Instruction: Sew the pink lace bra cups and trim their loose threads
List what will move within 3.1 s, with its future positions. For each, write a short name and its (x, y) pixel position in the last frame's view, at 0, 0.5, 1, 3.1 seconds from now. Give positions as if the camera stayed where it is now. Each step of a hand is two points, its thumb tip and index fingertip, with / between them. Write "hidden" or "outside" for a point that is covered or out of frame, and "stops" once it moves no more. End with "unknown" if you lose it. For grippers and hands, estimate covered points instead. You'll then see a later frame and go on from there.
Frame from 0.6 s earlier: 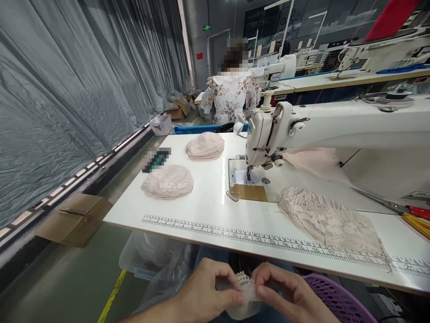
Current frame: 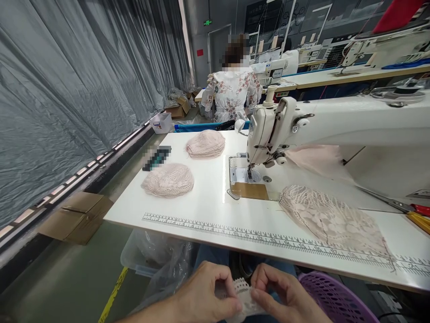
pink lace bra cup: (245, 301) (251, 308) (243, 310) (232, 261)
left hand: (237, 310)/(230, 304) (256, 320)/(243, 309) (246, 312)/(242, 307) (223, 255)/(221, 255)
right hand: (248, 286)/(261, 299) (255, 291)/(251, 296) (247, 292)/(254, 312) (244, 253)/(248, 261)

